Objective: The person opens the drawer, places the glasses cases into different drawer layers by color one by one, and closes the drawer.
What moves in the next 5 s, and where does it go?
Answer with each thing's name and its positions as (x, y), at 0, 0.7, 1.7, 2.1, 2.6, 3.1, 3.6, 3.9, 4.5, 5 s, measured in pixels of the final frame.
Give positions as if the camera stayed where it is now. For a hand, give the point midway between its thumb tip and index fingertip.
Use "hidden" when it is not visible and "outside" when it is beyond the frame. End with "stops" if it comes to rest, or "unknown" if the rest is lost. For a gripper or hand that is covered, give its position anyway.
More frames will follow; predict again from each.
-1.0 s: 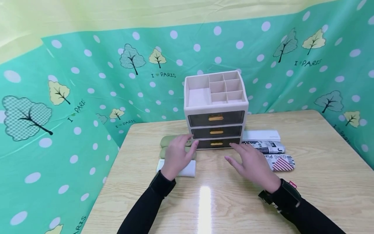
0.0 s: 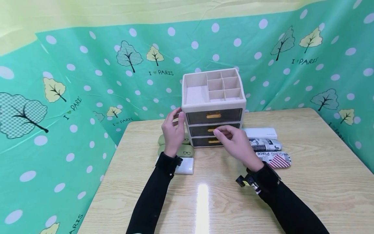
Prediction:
right hand: (213, 131) (209, 118) (209, 116) (209, 116) (210, 118) (210, 120) (210, 123) (210, 123) (210, 127) (210, 128)

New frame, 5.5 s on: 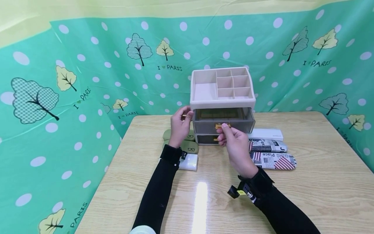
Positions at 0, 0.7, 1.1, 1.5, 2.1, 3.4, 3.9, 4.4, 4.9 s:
translucent gray drawer with gold handle: (224, 122) (224, 124) (224, 125) (224, 126) (224, 127) (223, 129) stops
right hand: (219, 128) (218, 132) (218, 134) (218, 135) (219, 140) (219, 148) (220, 149) stops

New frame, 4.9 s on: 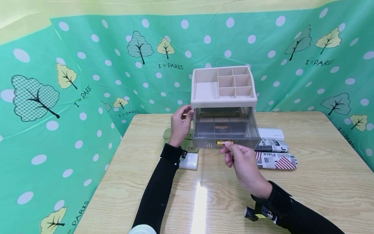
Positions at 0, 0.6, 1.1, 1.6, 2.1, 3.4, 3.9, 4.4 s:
right hand: (223, 149) (219, 154) (216, 170) (231, 173) (245, 166) (266, 164) (266, 164) (271, 161)

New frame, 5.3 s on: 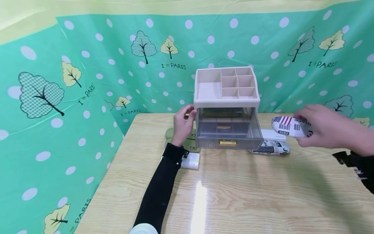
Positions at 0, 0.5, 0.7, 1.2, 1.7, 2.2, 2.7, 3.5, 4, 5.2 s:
flag and newsprint glasses case with 'Place' text: (294, 127) (291, 109) (282, 105) (246, 107) (222, 114) (220, 115) (222, 119) (223, 128) (225, 129) (225, 125)
right hand: (295, 130) (293, 112) (282, 108) (248, 108) (223, 114) (220, 117) (220, 121) (220, 130) (220, 130) (231, 131)

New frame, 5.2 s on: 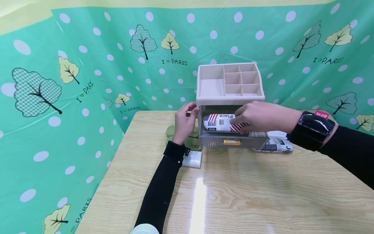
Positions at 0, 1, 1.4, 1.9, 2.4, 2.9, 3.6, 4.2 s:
flag and newsprint glasses case with 'Place' text: (228, 124) (229, 117) stops
right hand: (235, 130) (236, 124) (238, 123) (238, 116) (269, 89) (277, 108) (266, 139) (265, 148)

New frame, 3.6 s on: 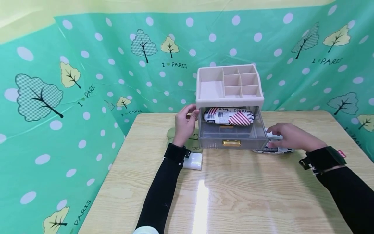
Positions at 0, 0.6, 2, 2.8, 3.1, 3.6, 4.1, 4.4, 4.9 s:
newsprint glasses case with 'Read' text: (273, 148) (273, 146) (278, 136) (291, 115) (296, 102) (293, 85) (276, 83) (261, 92) (238, 108)
right hand: (267, 140) (265, 149) (275, 139) (290, 118) (296, 104) (294, 88) (276, 86) (259, 95) (237, 110)

